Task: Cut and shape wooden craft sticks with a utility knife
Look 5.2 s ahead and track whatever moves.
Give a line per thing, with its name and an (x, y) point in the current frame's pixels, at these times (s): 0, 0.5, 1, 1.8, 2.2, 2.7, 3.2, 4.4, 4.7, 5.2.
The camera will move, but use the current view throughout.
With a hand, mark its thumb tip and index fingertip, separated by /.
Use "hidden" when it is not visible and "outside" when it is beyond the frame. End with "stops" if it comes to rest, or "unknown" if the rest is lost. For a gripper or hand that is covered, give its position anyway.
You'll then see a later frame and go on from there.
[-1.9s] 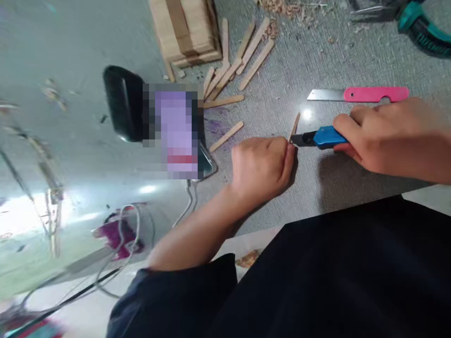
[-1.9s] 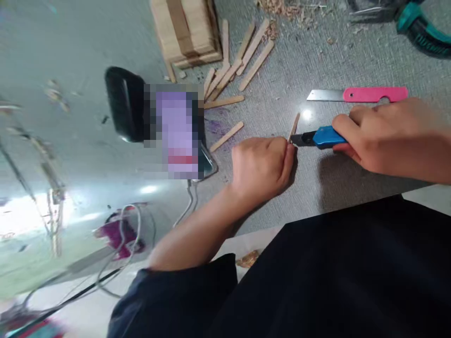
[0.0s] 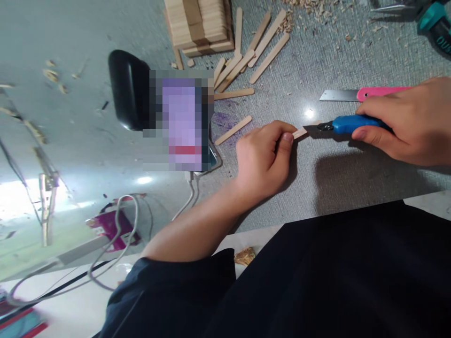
blue utility knife: (348, 125) (345, 99) (335, 118) (345, 133) (350, 124) (353, 138) (348, 138) (344, 139) (338, 136) (330, 139)
wooden craft stick: (300, 133) (310, 134) (289, 138) (314, 150) (321, 148) (313, 134) (316, 135) (315, 133) (311, 125) (301, 126)
left hand: (291, 133)/(297, 142) (327, 165)/(302, 103) (319, 152)/(289, 128) (295, 142)/(295, 156) (307, 147)/(296, 162) (294, 138)/(288, 156) (298, 139)/(291, 156) (303, 146)/(289, 163) (300, 142)/(288, 159) (296, 145)/(290, 163)
right hand: (351, 131)/(359, 129) (326, 148)/(338, 141) (322, 168)/(339, 150) (336, 163)/(337, 150) (334, 147)/(340, 132) (352, 145)/(379, 137) (347, 146)/(370, 134) (344, 149)/(363, 133) (339, 144)/(365, 132) (336, 143)/(350, 129)

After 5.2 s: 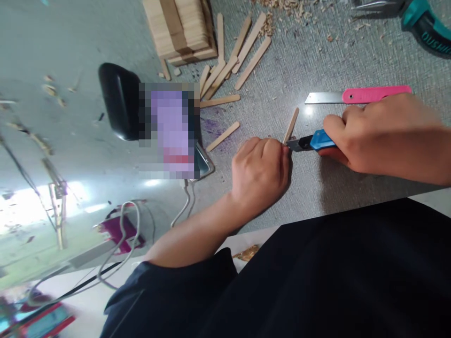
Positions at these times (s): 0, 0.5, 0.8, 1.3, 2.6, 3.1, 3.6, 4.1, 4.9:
blue utility knife: (321, 140) (318, 142) (317, 141) (326, 141) hidden (339, 138) (353, 137) (345, 139) (341, 144)
wooden craft stick: (290, 129) (288, 127) (288, 127) (296, 140) (318, 138) (316, 143) (318, 134) (312, 127) (310, 134)
left hand: (286, 148)/(280, 166) (285, 148)/(280, 167) (286, 148)/(278, 167) (276, 142)/(272, 167) (296, 140)/(298, 145) (297, 138)/(301, 141) (302, 144)/(295, 153) (300, 145)/(295, 154) (303, 155)/(297, 160)
right hand: (326, 145)/(342, 129) (321, 146)/(334, 132) (318, 147)/(334, 132) (320, 148)/(346, 142) unknown

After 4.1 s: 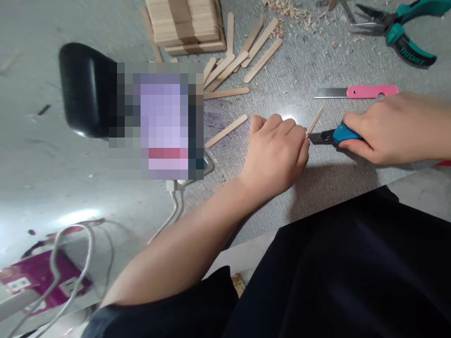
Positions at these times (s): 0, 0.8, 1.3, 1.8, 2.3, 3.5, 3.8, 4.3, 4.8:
blue utility knife: (342, 134) (339, 139) (350, 134) (363, 128) (367, 122) (362, 129) (364, 128) (366, 132) (365, 134)
wooden craft stick: (314, 123) (313, 129) (332, 138) (336, 135) (337, 136) (339, 135) (340, 136) (338, 133) (338, 132)
left hand: (304, 140)/(298, 150) (308, 148)/(300, 156) (315, 150)/(312, 153) (326, 164)/(324, 147) (324, 165)/(318, 154) (321, 165)/(321, 159) (321, 166)/(321, 155) (319, 164)/(321, 146) (320, 164)/(319, 149)

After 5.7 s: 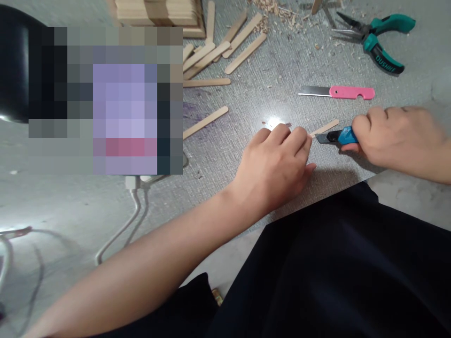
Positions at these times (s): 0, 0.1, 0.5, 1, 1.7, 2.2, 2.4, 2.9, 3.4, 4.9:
blue utility knife: (345, 136) (346, 136) (344, 135) (351, 133) (349, 147) (348, 148) (348, 148) (347, 148) (350, 141) (343, 145)
wooden craft stick: (322, 130) (322, 129) (322, 128) (322, 130) (321, 149) (320, 151) (320, 151) (322, 151) (326, 149) (317, 147)
left hand: (306, 159)/(304, 144) (306, 159)/(303, 145) (305, 159)/(305, 145) (304, 156)/(305, 148) (310, 164)/(329, 135) (314, 167)/(329, 131) (314, 167)/(329, 130) (317, 165)/(330, 131) (324, 163)/(336, 129) (317, 163)/(325, 128)
right hand: (339, 146)/(364, 130) (339, 146)/(365, 132) (341, 141)/(363, 130) (342, 127)/(380, 148) (338, 143)/(382, 157) (337, 141)/(377, 157) (336, 140)/(377, 158) (334, 141)/(378, 159) (338, 138)/(386, 157) (335, 142)/(375, 159)

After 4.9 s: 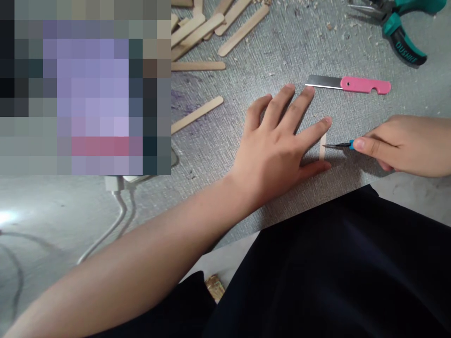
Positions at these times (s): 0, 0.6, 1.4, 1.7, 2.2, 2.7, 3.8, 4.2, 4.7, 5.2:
blue utility knife: (350, 145) (347, 143) (358, 134) (350, 143) (349, 143) (356, 126) (380, 119) (393, 115) (384, 118) (383, 118)
wooden craft stick: (323, 146) (324, 146) (322, 142) (321, 144) (321, 144) (306, 134) (301, 119) stops
left hand: (322, 162)/(332, 125) (325, 160)/(330, 122) (326, 160)/(326, 121) (326, 161)/(324, 122) (324, 161)/(326, 122) (324, 155)/(307, 113) (306, 134)/(295, 111) (296, 139)/(302, 104) (296, 136)/(306, 103) (295, 135)/(304, 105)
right hand: (343, 141)/(384, 162) (335, 139)/(387, 161) (343, 134)/(393, 146) (339, 143)/(373, 160) (338, 139)/(370, 159) (350, 139)/(349, 123) unknown

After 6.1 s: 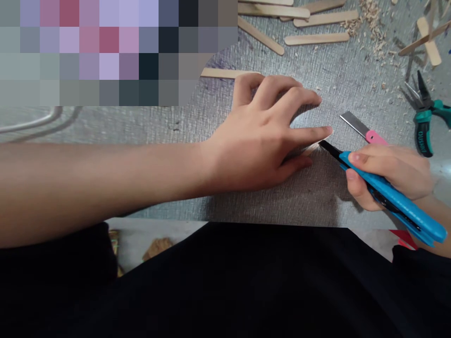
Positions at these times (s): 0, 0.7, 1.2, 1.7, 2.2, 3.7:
blue utility knife: (384, 189) (389, 189) (398, 165) (397, 156) (393, 183) (368, 233)
wooden craft stick: (315, 145) (313, 147) (312, 148) (313, 145) (313, 146) (312, 159)
left hand: (304, 154)/(326, 134) (305, 159)/(327, 130) (309, 160)/(329, 126) (307, 161)/(324, 124) (307, 159)/(321, 124) (311, 192)/(326, 177)
right hand: (344, 173)/(337, 172) (347, 170)/(347, 171) (353, 150)/(357, 146) (357, 142)/(359, 143) (349, 168)/(351, 152) (333, 190)/(337, 205)

